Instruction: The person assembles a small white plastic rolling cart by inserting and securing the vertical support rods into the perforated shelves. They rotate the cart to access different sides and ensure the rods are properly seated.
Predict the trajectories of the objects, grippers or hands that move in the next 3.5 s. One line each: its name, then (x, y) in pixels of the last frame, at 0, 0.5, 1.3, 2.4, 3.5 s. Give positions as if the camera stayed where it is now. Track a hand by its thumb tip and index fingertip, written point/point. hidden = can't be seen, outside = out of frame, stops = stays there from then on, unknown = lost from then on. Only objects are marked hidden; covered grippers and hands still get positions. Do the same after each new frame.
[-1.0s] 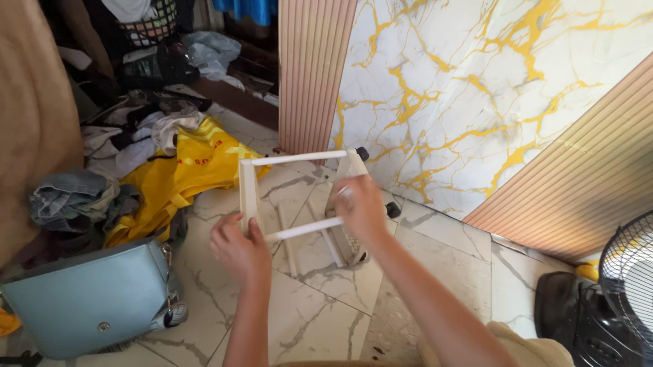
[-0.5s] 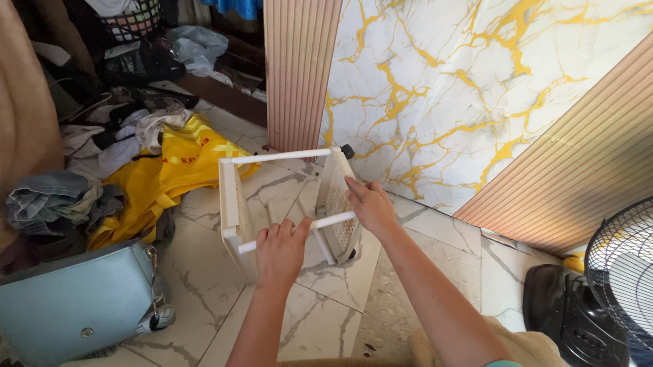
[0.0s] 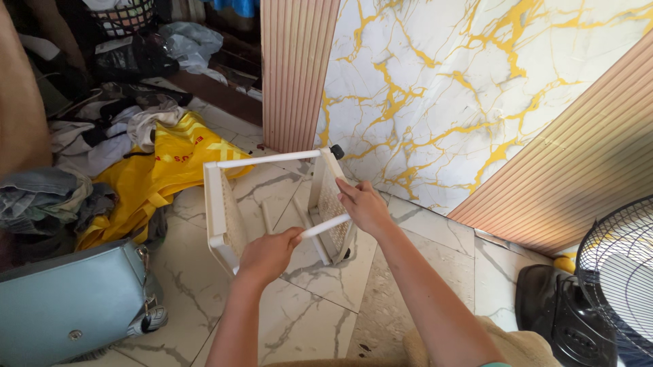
white perforated shelf: (222, 217) (222, 217) (222, 217) (127, 229) (208, 199)
white wheeled cart base with attached rod: (331, 205) (331, 206) (330, 205) (326, 216) (345, 209)
white support rod: (298, 236) (280, 237) (299, 244) stops
left hand: (297, 239)/(300, 234) (278, 234)/(276, 227) (280, 239)/(260, 224) (206, 270)/(197, 260) (240, 227)/(243, 233)
right hand: (341, 197)/(339, 181) (345, 193)/(343, 178) (353, 207)/(348, 186) (332, 212)/(330, 187) (353, 199)/(350, 180)

